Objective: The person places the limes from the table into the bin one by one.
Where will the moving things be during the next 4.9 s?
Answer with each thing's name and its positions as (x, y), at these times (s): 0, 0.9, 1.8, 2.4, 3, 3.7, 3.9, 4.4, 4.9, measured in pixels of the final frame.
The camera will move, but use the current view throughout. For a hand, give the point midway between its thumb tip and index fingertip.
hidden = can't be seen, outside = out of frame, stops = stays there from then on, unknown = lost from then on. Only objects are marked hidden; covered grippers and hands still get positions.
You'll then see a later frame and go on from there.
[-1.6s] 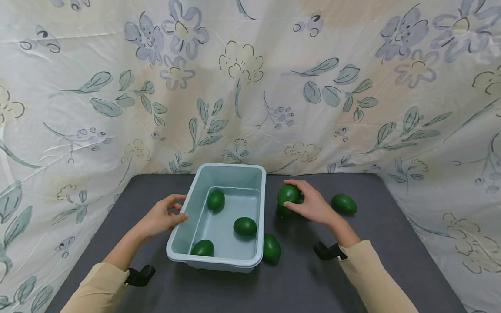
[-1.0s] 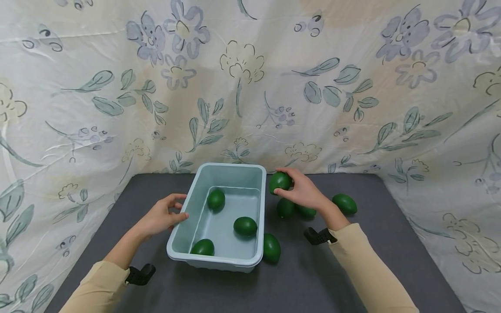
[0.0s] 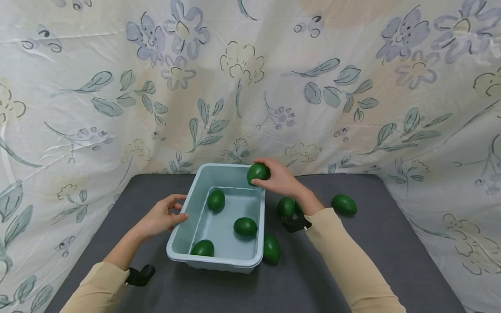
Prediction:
green lime: (258, 174) (240, 176) (207, 229) stops
right hand: (253, 171) (235, 173) (245, 171) (259, 184) (269, 205) (272, 231) (270, 237) (266, 245) (265, 248)

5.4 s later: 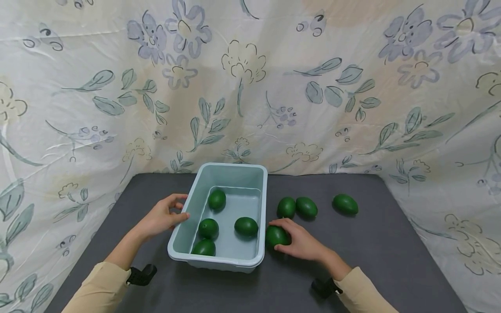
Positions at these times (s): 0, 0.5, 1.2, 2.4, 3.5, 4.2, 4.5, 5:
green lime: (276, 237) (283, 222) (287, 201) (273, 172) (236, 172) (227, 182) (244, 202) (244, 202)
right hand: (274, 236) (281, 221) (284, 200) (271, 170) (232, 171) (223, 176) (227, 175) (243, 172)

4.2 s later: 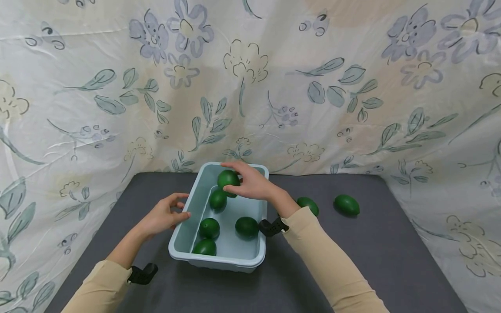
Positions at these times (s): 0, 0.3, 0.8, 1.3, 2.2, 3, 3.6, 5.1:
green lime: (229, 182) (246, 203) stops
green lime: (308, 206) (308, 206) (308, 206) (308, 206) (308, 206) (308, 206) (307, 205) (300, 187)
right hand: (224, 176) (228, 175) (245, 172) (266, 174) (297, 186) (305, 202) (305, 203) (297, 184)

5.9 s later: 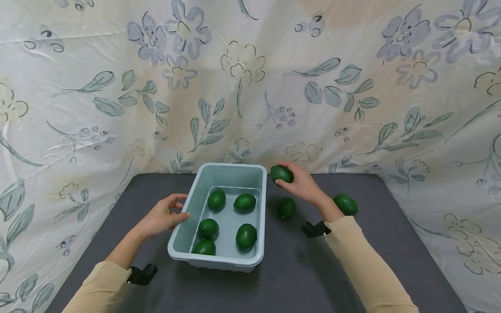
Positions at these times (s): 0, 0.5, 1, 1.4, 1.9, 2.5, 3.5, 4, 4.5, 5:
green lime: (282, 175) (264, 172) (249, 171) (238, 174) (227, 178) (229, 226) stops
right hand: (278, 173) (261, 169) (244, 170) (234, 172) (223, 176) unknown

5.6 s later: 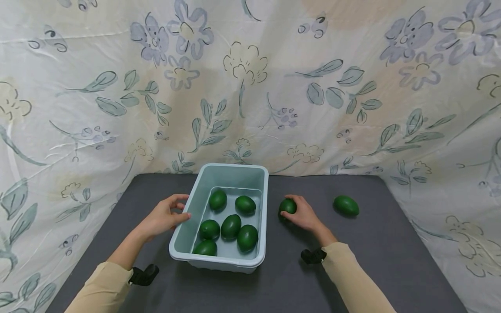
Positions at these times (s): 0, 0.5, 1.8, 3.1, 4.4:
green lime: (287, 208) (288, 203) (282, 177) (246, 172) (224, 181)
right hand: (286, 205) (286, 200) (278, 174) (241, 168) (218, 176)

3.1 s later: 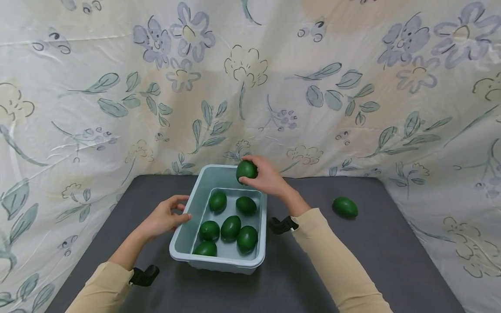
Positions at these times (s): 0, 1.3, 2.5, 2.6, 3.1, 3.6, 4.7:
green lime: (247, 172) (225, 182) (231, 209) stops
right hand: (242, 169) (219, 177) (260, 171) (267, 171) (299, 170) (329, 174) (347, 196)

